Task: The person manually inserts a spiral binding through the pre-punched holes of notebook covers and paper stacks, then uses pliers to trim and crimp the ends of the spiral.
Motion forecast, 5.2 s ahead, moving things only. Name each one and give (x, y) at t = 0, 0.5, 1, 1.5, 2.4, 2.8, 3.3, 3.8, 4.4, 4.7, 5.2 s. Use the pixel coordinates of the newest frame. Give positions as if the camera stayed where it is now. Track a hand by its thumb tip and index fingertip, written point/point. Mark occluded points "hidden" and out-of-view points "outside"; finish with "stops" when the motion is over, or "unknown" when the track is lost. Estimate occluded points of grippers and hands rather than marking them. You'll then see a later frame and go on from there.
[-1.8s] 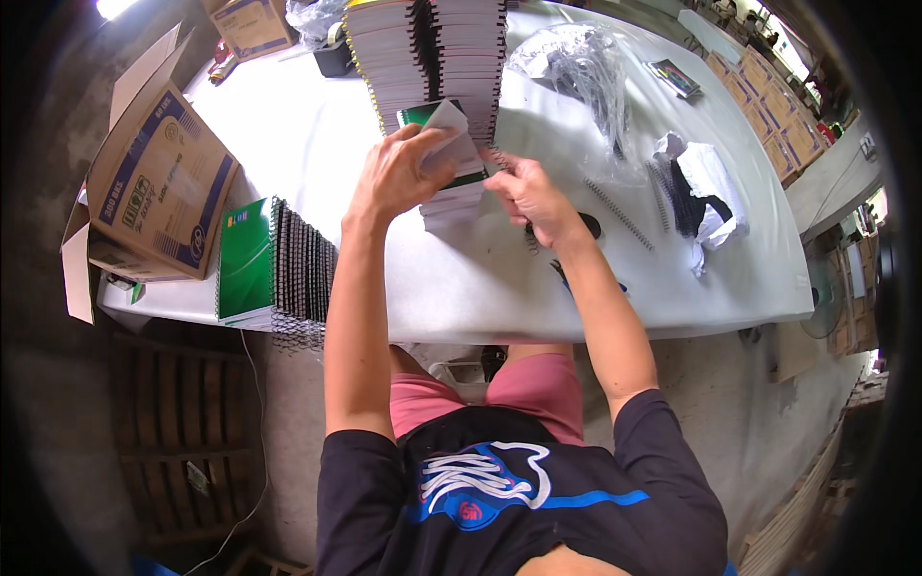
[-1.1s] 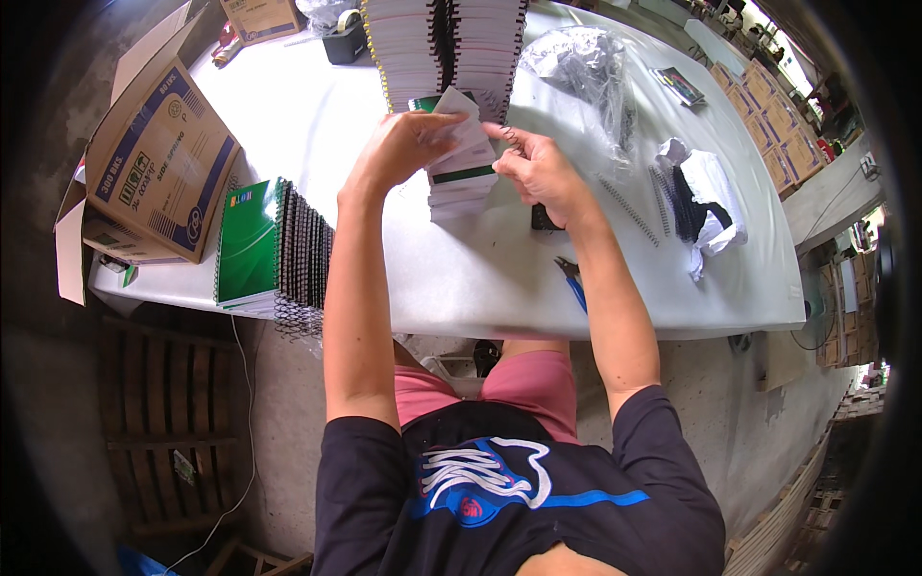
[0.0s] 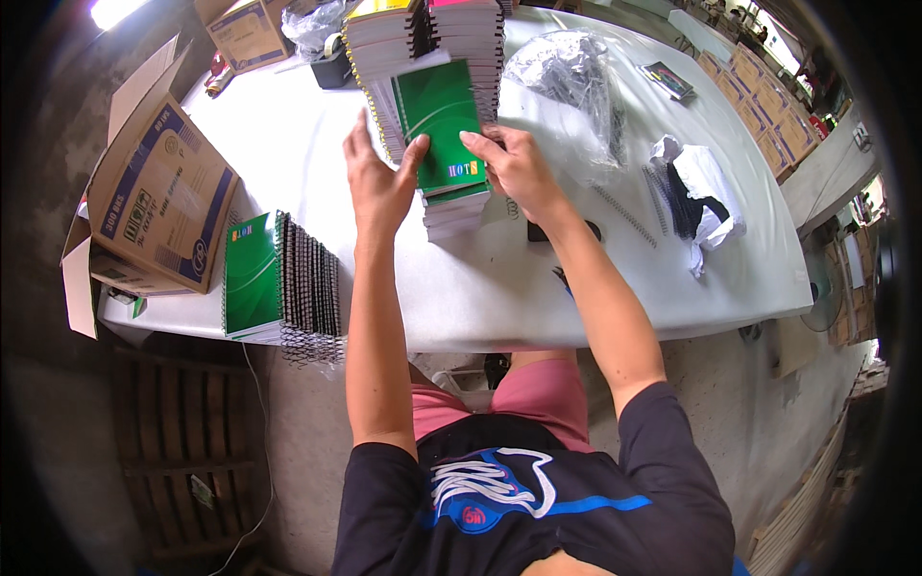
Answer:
green notebook: (439, 127) (463, 289) (462, 291) (465, 288) (469, 294) (481, 291) (482, 300) (479, 292) (483, 295) (503, 302) (505, 289)
black spiral coil: (509, 194) (603, 243) (561, 288) (554, 290) (545, 307) (560, 320) (546, 314) (545, 314) (534, 309) (518, 303) (503, 277)
black rubber pad: (562, 230) (562, 230) (562, 230) (562, 230) (562, 230) (553, 223) (528, 291) (500, 303) (496, 302) (472, 284) (574, 242)
left hand: (421, 136)/(359, 113) (462, 294)/(468, 278) (515, 295)/(478, 281) (518, 296)/(488, 278) (522, 303)/(487, 280) (519, 307)/(476, 279) (520, 317)/(476, 290) (513, 306)/(463, 274) (515, 314)/(456, 264) (514, 315)/(453, 261) (478, 282)/(468, 269)
right hand: (465, 135)/(466, 155) (581, 239)/(579, 202) (546, 290)/(536, 276) (531, 295)/(516, 282) (539, 309)/(524, 303) (577, 239)/(562, 219) (554, 300)/(546, 285) (531, 297)/(512, 289) (515, 294)/(494, 280) (503, 283)/(477, 273) (597, 256)/(598, 225)

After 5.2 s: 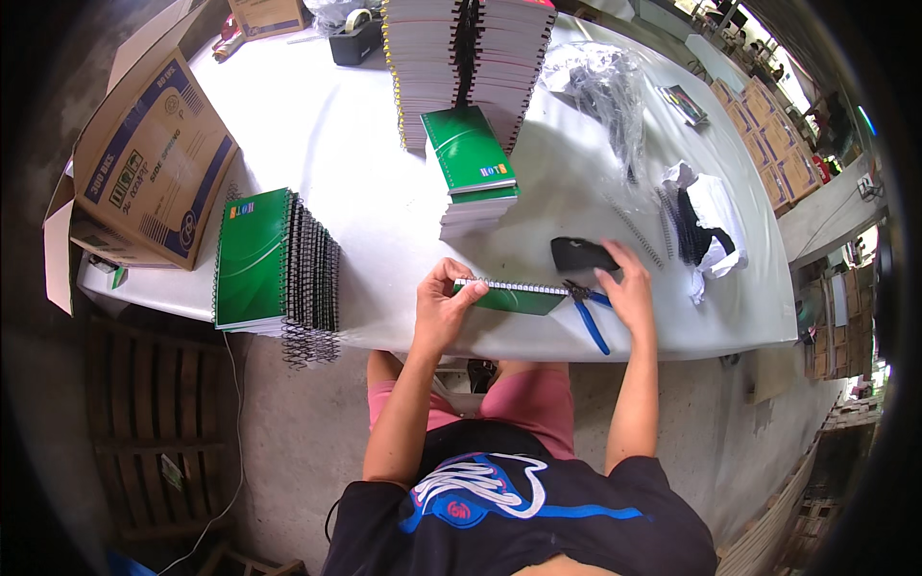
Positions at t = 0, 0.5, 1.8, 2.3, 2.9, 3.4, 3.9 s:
green notebook: (510, 297) (503, 275) (486, 283) (242, 237) (257, 259) (247, 263) (247, 263)
black spiral coil: (511, 285) (503, 268) (476, 256) (194, 247) (217, 255) (213, 269) (213, 269)
black spiral coil: hidden hidden hidden hidden hidden (627, 225) (582, 186)
blue-handled pliers: (591, 308) (609, 306) stops
left hand: (483, 287)/(473, 272) (486, 287)/(475, 264) (419, 298)/(399, 273) (188, 336)/(175, 302) (208, 300)/(223, 264) (502, 217)/(496, 189) (475, 188)/(470, 161)
right hand: (601, 270)/(605, 240) (598, 322)/(612, 290) (559, 308)/(582, 245) (256, 177)/(257, 151) (277, 166)/(263, 182) (616, 221)/(617, 207) (564, 184)/(564, 163)

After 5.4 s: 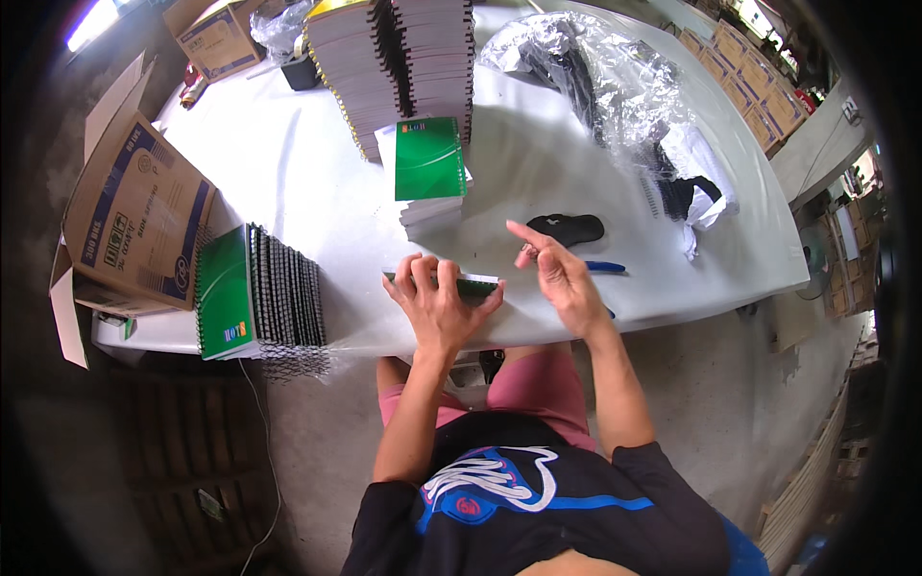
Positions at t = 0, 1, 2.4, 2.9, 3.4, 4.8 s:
green notebook: (447, 285) (456, 283) (476, 294) (474, 293) (480, 285) (468, 298)
black spiral coil: (539, 259) (523, 282) (560, 327) (547, 316) (548, 300) (506, 295)
black rubber pad: (568, 229) (568, 229) (543, 302) (525, 277) (538, 235) (490, 216)
left hand: (495, 287)/(457, 271) (503, 292)/(465, 260) (507, 311)/(469, 283) (502, 304)/(461, 275) (503, 294)/(458, 264) (488, 307)/(460, 284)
right hand: (528, 258)/(508, 240) (511, 294)/(496, 265) (521, 296)/(516, 285) (523, 275)/(508, 267) (546, 249)/(532, 230) (498, 269)/(497, 268)

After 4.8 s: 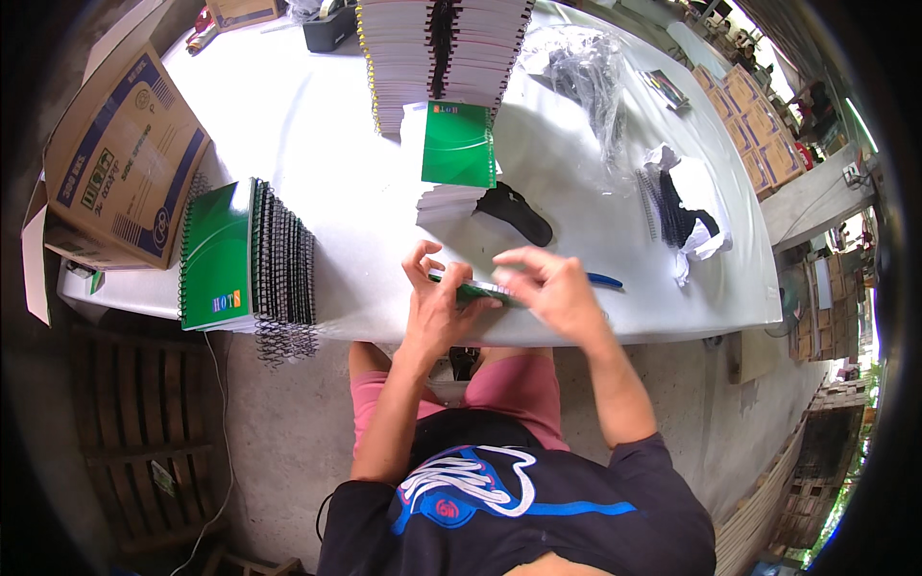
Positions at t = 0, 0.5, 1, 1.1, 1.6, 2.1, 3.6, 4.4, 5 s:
green notebook: (475, 292) (495, 310) (501, 312) (495, 306) (505, 310) (500, 278) (465, 251) (241, 122) (231, 242)
black spiral coil: (516, 295) (529, 320) (528, 318) (547, 336) (513, 313) (506, 263) (465, 234) (241, 139) (188, 251)
black rubber pad: (514, 213) (580, 284) (511, 287) (542, 313) (486, 285) (583, 232) stops
blue-handled pliers: (594, 285) (594, 285) (594, 285) (594, 285) (594, 285) (590, 301) (570, 300) (604, 292) (604, 292)
left hand: (491, 304)/(470, 277) (505, 317)/(462, 277) (511, 317)/(456, 264) (508, 315)/(460, 262) (507, 325)/(454, 273) (477, 275)/(474, 262) (439, 272)/(367, 247) (177, 337)/(160, 302) (227, 307)/(191, 277)
right hand: (514, 268)/(511, 267) (560, 287)/(556, 272) (518, 289)/(509, 276) (532, 300)/(527, 290) (503, 290)/(491, 276) (575, 315)/(591, 284) (564, 310)/(571, 282) (214, 42)/(187, 28) (229, 173)/(228, 148)

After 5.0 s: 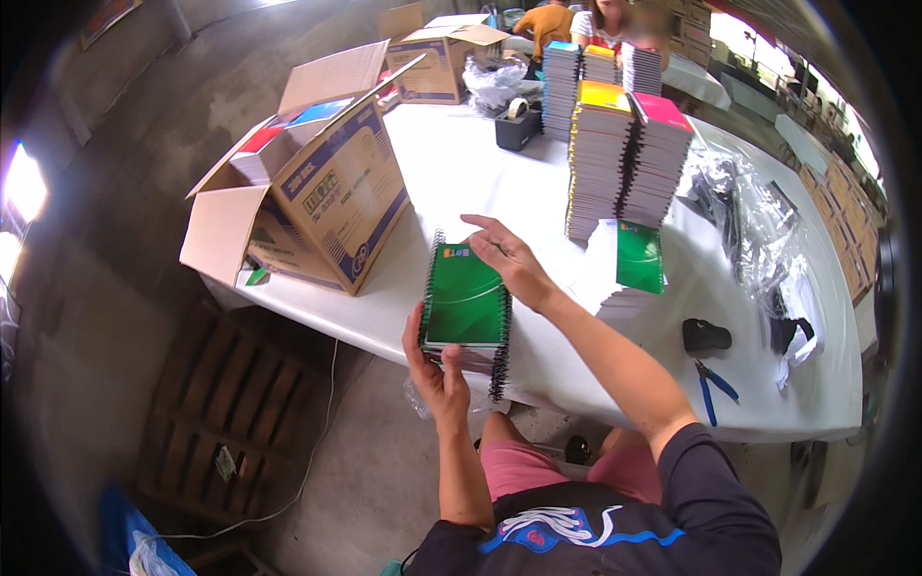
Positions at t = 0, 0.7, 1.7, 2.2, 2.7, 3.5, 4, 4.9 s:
green notebook: (640, 258) (640, 258) (649, 252) (647, 259) (643, 251) (682, 246) (678, 247) (643, 367)
black spiral coil: hidden (766, 338) (693, 329) (676, 301) (684, 281) (715, 255) (706, 263) (645, 367)
left hand: (453, 341)/(414, 310) (638, 316)/(658, 272) (625, 247)/(615, 255) (647, 313)/(637, 253) (658, 309)/(617, 250) (668, 260)/(669, 246) (612, 257)/(609, 242) (614, 369)/(627, 345)
right hand: (474, 240)/(464, 219) (761, 347)/(767, 337) (685, 299)/(673, 280) (654, 261)/(648, 262) (651, 253)/(657, 248) (697, 245)/(684, 241) (681, 249)/(679, 247) (652, 373)/(652, 361)

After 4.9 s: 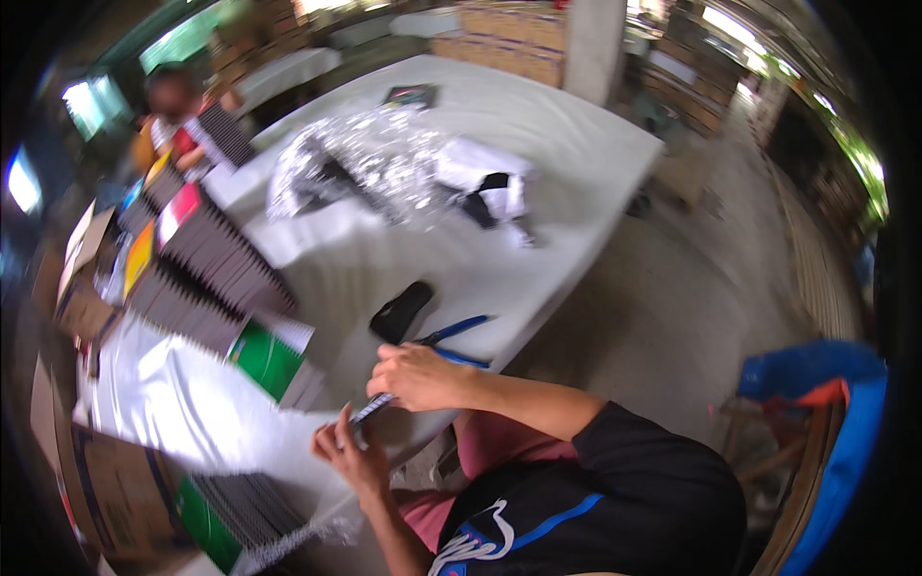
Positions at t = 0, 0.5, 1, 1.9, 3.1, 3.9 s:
black spiral coil: (379, 402) (378, 405) (377, 408) (409, 379) (404, 392) (434, 393)
black rubber pad: (401, 312) (401, 312) (401, 312) (401, 312) (401, 312) (411, 378)
left hand: (363, 425)/(344, 408) (394, 416)/(340, 410) (372, 425)/(344, 411) (404, 400)/(367, 407) (402, 404)/(365, 407) (404, 412)/(364, 414)
right hand: (391, 398)/(378, 392) (397, 413)/(360, 406) (398, 414)/(352, 405) (399, 392)/(386, 384) (413, 389)/(383, 374) (421, 382)/(408, 387)

